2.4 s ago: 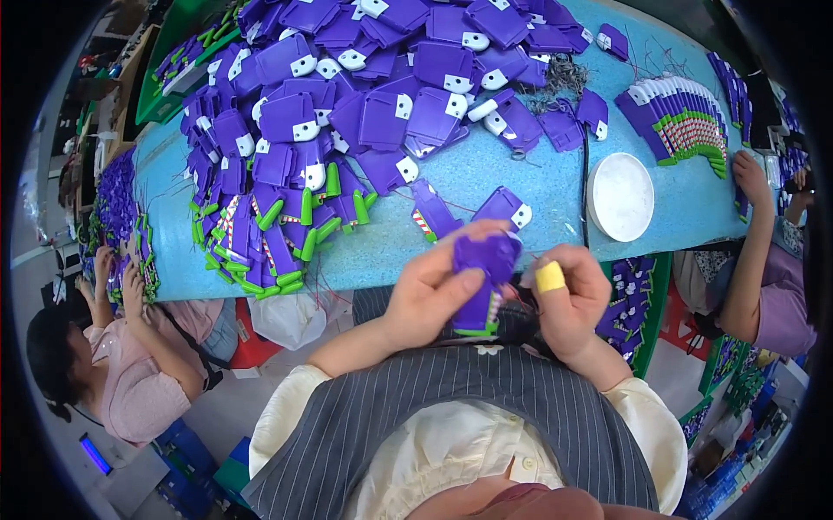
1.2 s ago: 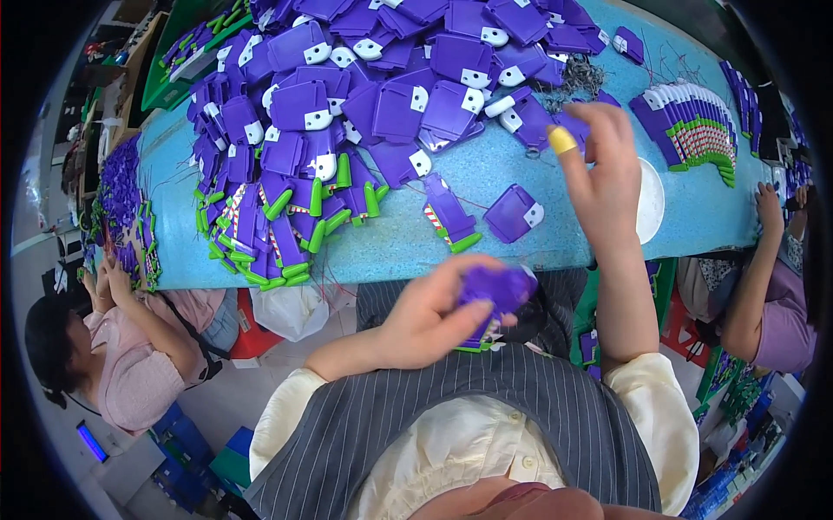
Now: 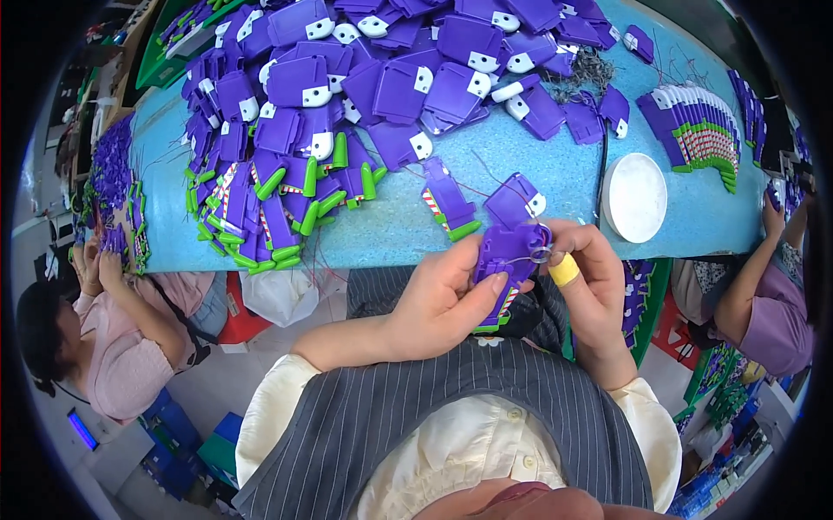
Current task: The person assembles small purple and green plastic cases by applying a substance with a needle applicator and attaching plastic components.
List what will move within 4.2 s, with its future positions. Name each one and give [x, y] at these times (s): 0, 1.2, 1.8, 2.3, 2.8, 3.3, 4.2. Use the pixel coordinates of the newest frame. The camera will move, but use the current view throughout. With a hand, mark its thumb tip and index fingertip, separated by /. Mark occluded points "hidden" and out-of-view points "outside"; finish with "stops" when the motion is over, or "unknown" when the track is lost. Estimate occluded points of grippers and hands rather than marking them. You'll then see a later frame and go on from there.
purple plastic case half: [512, 252] [458, 250] [487, 278] [500, 262] [502, 282] [480, 224] [697, 97]
purple wing with green tip and stripes: [496, 307] [458, 308] [478, 335] [480, 328] [493, 321] [511, 264] [693, 143]
purple cover with white corner: [515, 200] [515, 200] [502, 273] [505, 258] [506, 277] [484, 219] [700, 95]
small metal torsion spring: [538, 252] [475, 242] hidden hidden hidden hidden hidden
left hand: [502, 278]/[522, 244] [453, 276]/[471, 240] [483, 315]/[500, 260] [495, 291]/[509, 261] [498, 301]/[505, 280] [480, 237]/[483, 223] [405, 110]/[369, 79]
right hand: [556, 265]/[556, 257] [508, 304]/[485, 250] [522, 281]/[514, 247] [512, 274]/[511, 233] [522, 286]/[535, 273] [509, 295]/[520, 268] [700, 122]/[706, 107]

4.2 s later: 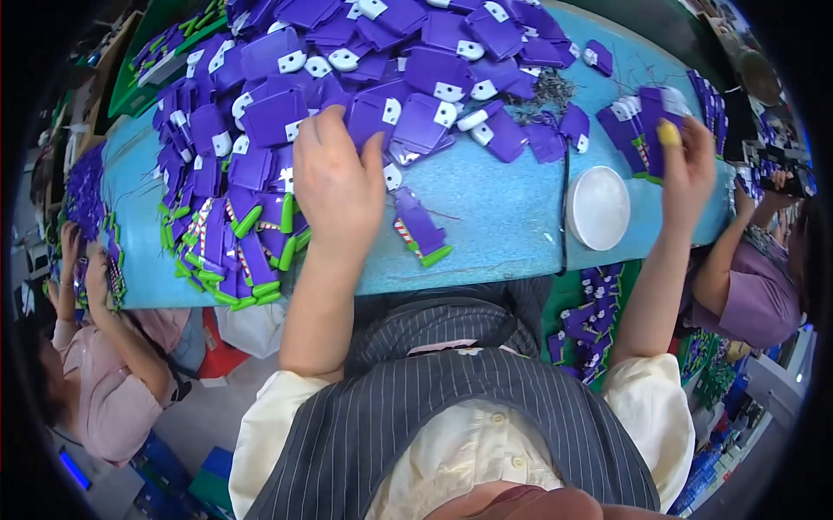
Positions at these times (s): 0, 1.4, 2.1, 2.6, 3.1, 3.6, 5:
purple wing with green tip and stripes: [419, 229] [428, 235] [416, 292] [430, 291] [456, 311] [444, 296] [476, 206]
purple plastic case half: hidden [379, 214] [418, 232] [419, 235] [448, 257] [439, 243] [305, 193]
left hand: [379, 139]/[345, 109] [369, 215]/[368, 215] [407, 238]/[433, 220] [428, 255]/[439, 226] [448, 278]/[450, 248] [430, 256]/[434, 225] [287, 202]/[305, 158]
right hand: [664, 133]/[670, 118] [462, 272]/[453, 244] [506, 259]/[483, 244] [479, 239]/[477, 209] [484, 259]/[492, 237] [473, 248]/[484, 220] [496, 223]/[498, 214]

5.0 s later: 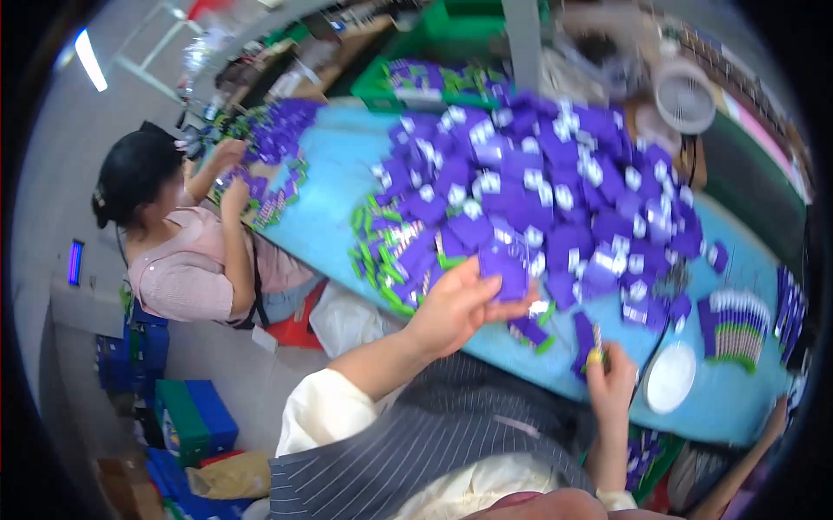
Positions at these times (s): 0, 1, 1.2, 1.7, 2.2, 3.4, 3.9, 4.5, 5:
purple wing with green tip and stripes: [587, 338] [605, 330] [584, 328] [606, 334] stops
purple plastic case half: hidden hidden hidden hidden [579, 309] [497, 339] [548, 353] [551, 344] [550, 356]
purple cover with white corner: [604, 265] [604, 265] [604, 265] [604, 265] [584, 295] [577, 313] stops
purple wing with green tip and stripes: [531, 333] [531, 333] [531, 333] hidden hidden [589, 373] [530, 375] [560, 378] [549, 383]
left hand: [495, 269]/[512, 248] [502, 261]/[518, 226] [519, 344]/[524, 318] [585, 309]/[590, 271] [565, 303]/[581, 307] [496, 340]/[510, 328] [549, 356]/[559, 357] [548, 357]/[562, 344] [547, 371]/[560, 352]
right hand: [594, 356]/[597, 351] [606, 353]/[604, 345] [591, 350]/[601, 338] [610, 352]/[623, 336] [576, 364]/[621, 331] [566, 389]/[579, 385] [599, 367]/[588, 359] [575, 369]/[589, 345] [577, 373]/[585, 354]

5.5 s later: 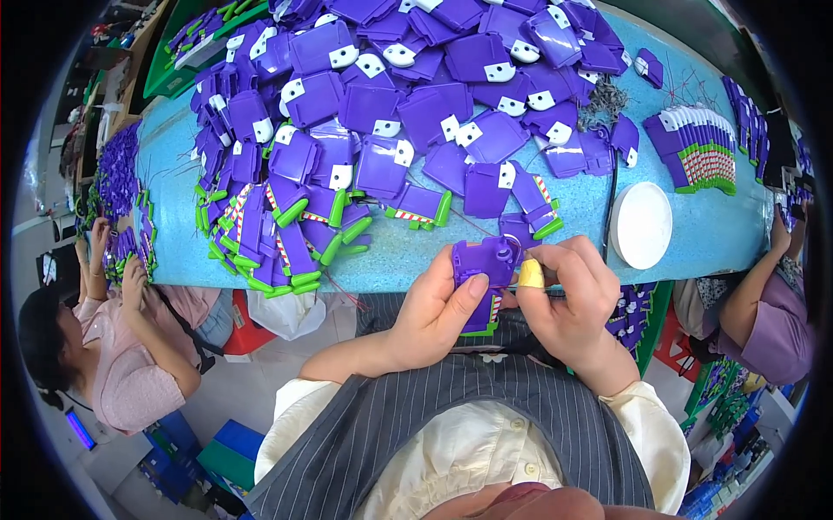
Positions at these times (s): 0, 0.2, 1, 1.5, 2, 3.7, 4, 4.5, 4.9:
purple plastic case half: [487, 263] [491, 267] [478, 271] [483, 280] [480, 276] [480, 261] [455, 259] [444, 245] [447, 252]
purple wing with green tip and stripes: [480, 313] [487, 317] [477, 321] [481, 327] [474, 332] [485, 313] [472, 313] [460, 301] [465, 309]
tangled clump of metal springs: [605, 100] [605, 100] [605, 100] [605, 100] [605, 100] [606, 90] [576, 88] [609, 88] [471, 16]
left hand: [484, 280]/[494, 255] [487, 287]/[497, 260] [478, 293]/[487, 263] [483, 300]/[491, 268] [481, 299]/[498, 272] [479, 282]/[494, 252] [460, 278]/[471, 248] [445, 265]/[456, 239] [448, 271]/[460, 246]
right hand: [523, 275]/[533, 255] [525, 278]/[536, 257] [510, 270]/[521, 255] [513, 272]/[528, 252] [512, 270]/[525, 262] [594, 120]/[599, 116] [589, 87]/[591, 85] [604, 103]/[607, 80] [589, 32]/outside

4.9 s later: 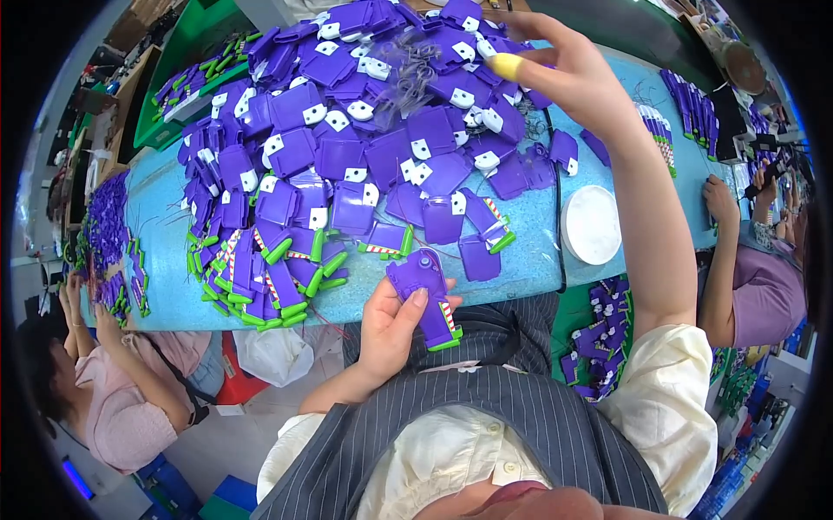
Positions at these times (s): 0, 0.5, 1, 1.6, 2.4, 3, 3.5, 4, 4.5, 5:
purple cover with white corner: [479, 257] [479, 257] [479, 257] [479, 257] [479, 257] [540, 280] [479, 314] [487, 313] [481, 306] [488, 343]
purple plastic case half: [416, 276] [427, 285] [430, 277] [464, 282] [509, 348] [456, 308] [474, 319] [484, 320] [477, 310] [455, 274]
purple wing with green tip and stripes: [439, 324] [441, 333] [448, 326] [468, 330] [489, 378] [454, 363] [470, 366] [479, 354] [466, 355] [458, 326]
tangled clump of metal springs: [413, 71] [393, 119] stops
small metal torsion spring: hidden hidden [588, 179] [612, 225] [534, 347] [467, 294] hidden hidden hidden [468, 259]
left hand: [419, 291]/[428, 270] [428, 305]/[438, 276] [431, 299]/[441, 267] [464, 306]/[477, 275] [494, 363]/[513, 349] [457, 343]/[466, 301] [475, 349]/[488, 305] [479, 336]/[486, 315] [470, 318]/[483, 301] [459, 309]/[464, 267]
right hand: [512, 65]/[509, 37] [548, 120]/[550, 112] [606, 179]/[599, 176] [629, 242]/[631, 237] [538, 330]/[537, 318] [536, 286]/[545, 269] [494, 312]/[483, 289] [501, 320]/[514, 305] [489, 323]/[488, 275] [489, 356]/[507, 332]

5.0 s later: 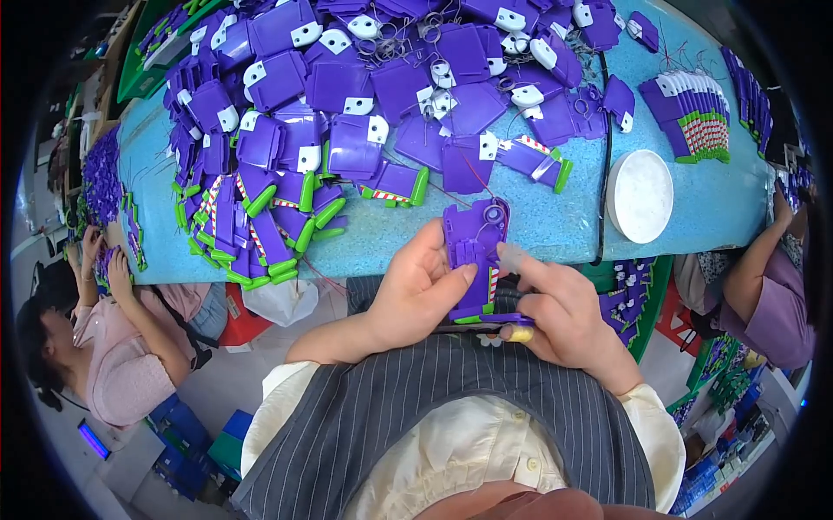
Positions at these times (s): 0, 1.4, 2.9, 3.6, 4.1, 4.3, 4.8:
purple cover with white corner: [505, 318] [513, 277] [493, 242] [747, 156] [680, 105] stops
purple plastic case half: [475, 231] [507, 282] [491, 247] [744, 159] [678, 107] stops
purple wing with green tip and stripes: [472, 295] [492, 329] [515, 277] [726, 196] [690, 145] stops
purple case with white corner: [355, 146] [355, 146] [355, 146] [365, 138] [401, 178] [483, 245] [464, 236]
left hand: [477, 275]/[487, 223] [503, 299]/[506, 282] [495, 258]/[492, 241] [377, 167]/[326, 126] [412, 180]/[374, 119] [489, 241]/[454, 148] [448, 254]/[455, 215]
right hand: [505, 332]/[529, 310] [527, 279]/[532, 261] [519, 272]/[515, 266] [741, 175]/[749, 151] [672, 106]/[692, 80] [589, 245]/[600, 150] [497, 284]/[517, 218]

